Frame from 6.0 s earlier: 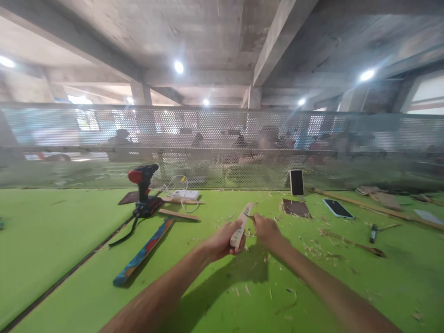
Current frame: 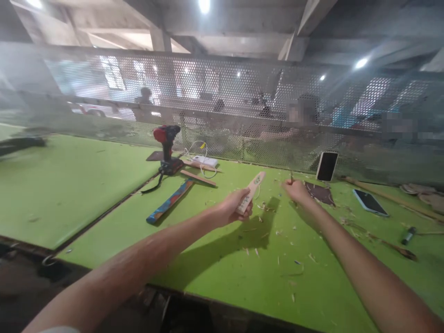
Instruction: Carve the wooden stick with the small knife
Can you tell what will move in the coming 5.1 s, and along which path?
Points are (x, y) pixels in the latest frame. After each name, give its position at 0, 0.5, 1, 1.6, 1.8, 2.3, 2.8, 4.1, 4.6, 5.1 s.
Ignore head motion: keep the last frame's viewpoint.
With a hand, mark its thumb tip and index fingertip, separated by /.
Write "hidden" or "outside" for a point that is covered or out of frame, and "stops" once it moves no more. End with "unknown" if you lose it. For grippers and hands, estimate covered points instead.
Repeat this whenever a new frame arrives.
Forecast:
small carving knife: (291, 179) (261, 187) (275, 183) (270, 208) (270, 209) (268, 212) stops
right hand: (278, 181)/(286, 188) (258, 193)/(261, 196) (261, 193)/(261, 192) (264, 211)/(261, 213) (265, 213)/(260, 214) (265, 215)/(259, 217) (263, 218)/(257, 218) (263, 216)/(259, 218) (265, 213)/(260, 215) (261, 214)/(259, 217)

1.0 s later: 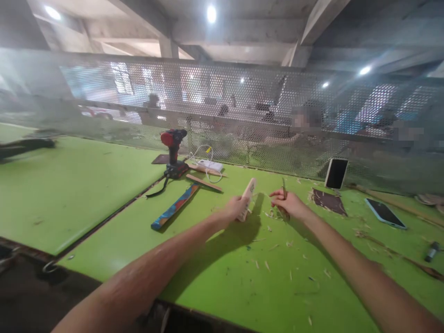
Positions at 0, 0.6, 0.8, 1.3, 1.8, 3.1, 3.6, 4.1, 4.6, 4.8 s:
small carving knife: (284, 191) (279, 217) (278, 218) (277, 221) stops
right hand: (268, 200)/(268, 199) (273, 220)/(270, 222) (274, 222)/(268, 223) (274, 224)/(267, 225) (271, 227)/(265, 227) (271, 225)/(267, 227) stops

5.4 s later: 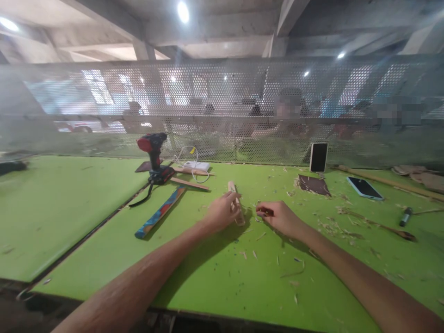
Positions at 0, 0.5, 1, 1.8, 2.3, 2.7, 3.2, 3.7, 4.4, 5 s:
left hand: (237, 206)/(241, 202) (237, 206)/(238, 208) (239, 205)/(239, 204) (240, 206)/(240, 206) (238, 207)/(238, 208) (237, 209)/(236, 210) (236, 206)/(236, 207) (238, 208)/(240, 210) (235, 210)/(235, 213) (236, 211)/(235, 212)

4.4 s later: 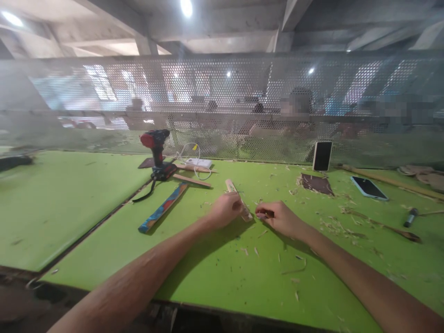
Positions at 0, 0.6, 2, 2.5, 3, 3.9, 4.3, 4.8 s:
small carving knife: (262, 214) (261, 214) (266, 206) (266, 206) (264, 207) (259, 211) stops
left hand: (237, 207)/(237, 211) (238, 208)/(237, 210) (240, 196)/(242, 199) (238, 192)/(235, 200) (243, 204)/(244, 208) (249, 208)/(249, 214) stops
right hand: (253, 214)/(254, 220) (253, 216)/(254, 221) (261, 206)/(258, 209) (259, 207)/(257, 211) (258, 209)/(255, 213) (252, 213)/(252, 217) stops

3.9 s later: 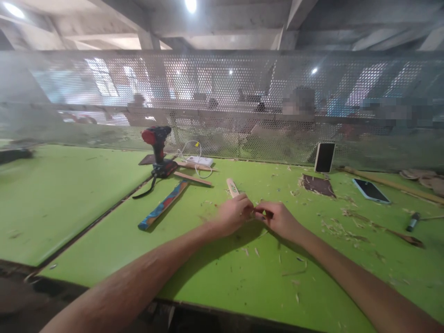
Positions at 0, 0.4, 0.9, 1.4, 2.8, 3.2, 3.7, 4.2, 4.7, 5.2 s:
right hand: (253, 213)/(252, 217) (255, 211)/(253, 216) (254, 211)/(252, 215) (259, 210)/(254, 211) (260, 210)/(257, 214) (259, 211)/(256, 213) (261, 212)/(256, 213) (262, 212)/(255, 213) (262, 214)/(254, 212) (260, 215)/(254, 215)

